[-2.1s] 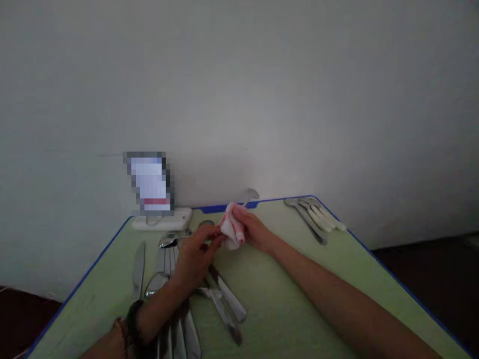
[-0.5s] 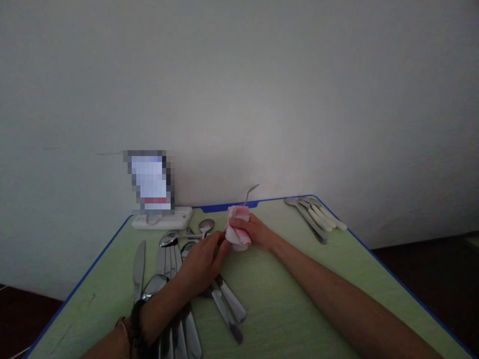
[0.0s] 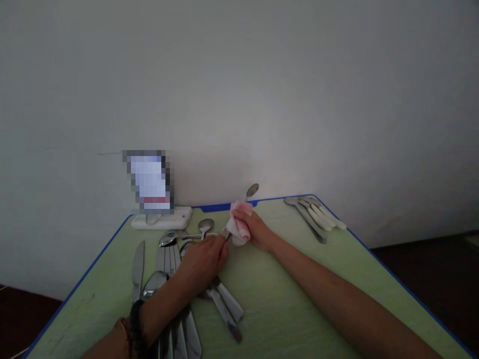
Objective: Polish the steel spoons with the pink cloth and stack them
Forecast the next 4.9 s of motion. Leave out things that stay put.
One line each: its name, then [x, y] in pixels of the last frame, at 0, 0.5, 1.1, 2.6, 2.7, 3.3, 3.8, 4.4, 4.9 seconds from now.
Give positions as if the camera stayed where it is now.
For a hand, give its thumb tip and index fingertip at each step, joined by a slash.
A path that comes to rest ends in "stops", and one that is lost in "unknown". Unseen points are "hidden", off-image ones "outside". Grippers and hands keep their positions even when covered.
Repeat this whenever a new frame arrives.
pink and white cloth: [239, 222] [235, 229] [240, 216] [241, 218] [241, 218] [245, 215] [241, 217] [258, 207] [230, 236]
round-bowled steel spoon: [237, 219] [231, 225] [232, 222] [229, 228] [229, 228] [234, 232] [233, 233] [237, 229] [230, 224]
left hand: [223, 243]/[223, 248] [225, 245]/[224, 249] [222, 239]/[223, 249] [227, 243]/[219, 263] [227, 243]/[219, 262] [229, 246]/[215, 270] [229, 249]/[216, 268] [230, 245]/[218, 268] [225, 243]/[223, 261]
right hand: [232, 210]/[232, 219] [226, 218]/[229, 226] [239, 203]/[234, 211] [235, 206]/[233, 221] [234, 206]/[233, 220] [239, 204]/[238, 217] [235, 205]/[234, 217] [257, 192]/[253, 201] [236, 222]/[234, 222]

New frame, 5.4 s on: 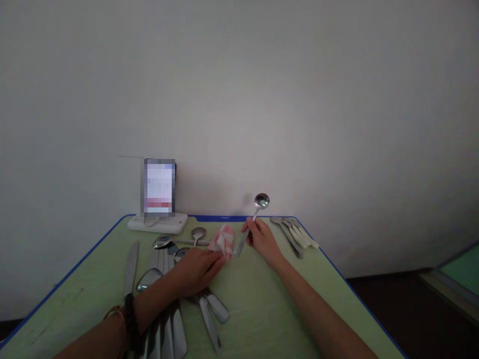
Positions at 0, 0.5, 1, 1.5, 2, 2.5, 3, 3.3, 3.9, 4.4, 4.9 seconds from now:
round-bowled steel spoon: [251, 223] [288, 233] [287, 235] [287, 234] [284, 230] [286, 235] stops
left hand: [223, 258]/[217, 269] [222, 261]/[216, 270] [222, 262]/[216, 271] [222, 261]/[216, 270] [218, 247]/[213, 255] [147, 181]/[136, 178] [143, 171]/[147, 179] [140, 175]/[142, 182] [171, 220]/[170, 221] [168, 264]/[192, 257] [171, 259]/[190, 256]
right hand: [247, 216]/[244, 231] [285, 226]/[284, 230] [285, 230]/[285, 233] [285, 230]/[287, 233] [277, 224]/[281, 224] [225, 231]/[228, 236] [226, 228]/[228, 235] [226, 228]/[228, 235] [221, 236]/[227, 238] [220, 240]/[222, 232] [218, 249]/[213, 231]

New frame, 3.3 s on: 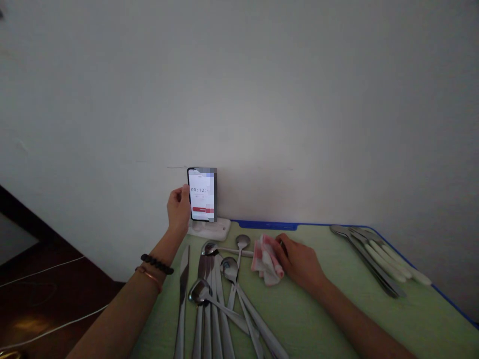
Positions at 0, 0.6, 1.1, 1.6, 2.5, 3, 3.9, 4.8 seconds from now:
pink and white cloth: [268, 259] [266, 262] [264, 265] [262, 266] [276, 243] [278, 242] [280, 280] [276, 250]
long slender steel spoon: [245, 310] [245, 310] [245, 310] [245, 310] [265, 350] [264, 313] [263, 268] [278, 246]
left hand: [185, 185]/[188, 190] [214, 229]/[214, 229] [215, 278]/[239, 273] [218, 272]/[236, 271] [238, 302]/[241, 278] [241, 252]/[237, 251] [241, 231]/[234, 232] [261, 296]/[257, 303]
right hand: [274, 240]/[276, 247] [268, 250]/[276, 252] [268, 256]/[269, 245] [266, 266]/[259, 244] [283, 237]/[280, 229] [286, 237]/[280, 234] [276, 264]/[271, 268] [279, 246]/[277, 244]

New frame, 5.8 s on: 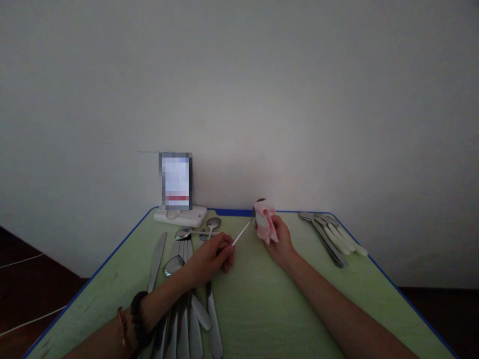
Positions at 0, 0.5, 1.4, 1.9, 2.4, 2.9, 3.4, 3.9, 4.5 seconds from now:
pink and white cloth: [265, 221] [270, 209] [262, 227] [257, 229] [259, 218] [255, 215] [257, 218] [263, 222] [264, 223]
long slender steel spoon: [245, 229] [238, 225] [238, 217] [237, 217] [241, 226] [242, 225] [243, 235] [247, 237] [247, 239]
left hand: [235, 247]/[233, 251] [226, 233]/[227, 236] [224, 230]/[225, 231] [223, 229]/[224, 232] [227, 235]/[230, 238] [232, 241]/[234, 243] [235, 248]/[238, 252] [235, 252]/[239, 253] [235, 253]/[238, 254]
right hand: [264, 214]/[263, 216] [271, 212]/[276, 212] [263, 214]/[264, 212] [255, 218]/[261, 214] [271, 209]/[268, 209] [266, 212]/[265, 209] [264, 209]/[259, 213] [260, 214]/[259, 210] [260, 214]/[258, 213]

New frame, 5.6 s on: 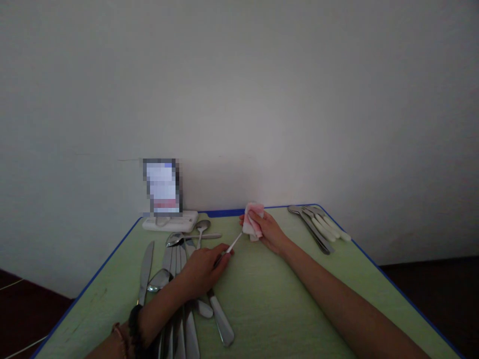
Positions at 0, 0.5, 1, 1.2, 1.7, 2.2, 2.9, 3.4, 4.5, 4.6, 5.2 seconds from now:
pink and white cloth: [253, 220] [253, 221] [254, 222] [253, 222] [254, 221] [249, 220] [246, 226] [240, 223] [240, 224] [241, 225] [245, 227]
long slender steel spoon: [239, 236] [239, 237] [240, 237] [239, 237] [239, 238] [235, 239] [234, 243] [229, 242] [230, 241] [230, 241] [233, 242]
right hand: [249, 211]/[247, 213] [248, 212]/[246, 213] [250, 217]/[247, 212] [250, 216]/[246, 212] [248, 214]/[246, 212] [247, 212]/[245, 215] [248, 215]/[245, 217] [239, 213]/[239, 217] [239, 213]/[241, 222] [240, 214]/[241, 222] [243, 216]/[243, 226]

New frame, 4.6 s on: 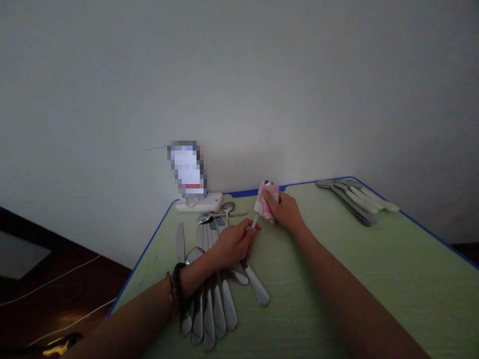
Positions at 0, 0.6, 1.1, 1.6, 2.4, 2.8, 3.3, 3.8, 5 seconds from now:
pink and white cloth: [266, 201] [271, 203] [260, 201] [261, 193] [269, 201] [267, 201] [268, 200] [268, 200] hidden
left hand: [255, 228]/[260, 231] [256, 229]/[261, 232] [255, 226]/[256, 230] [255, 226]/[259, 227] [257, 228]/[259, 233] [257, 229]/[260, 233] [258, 228]/[261, 234] [258, 229]/[256, 241] [258, 230]/[261, 235]

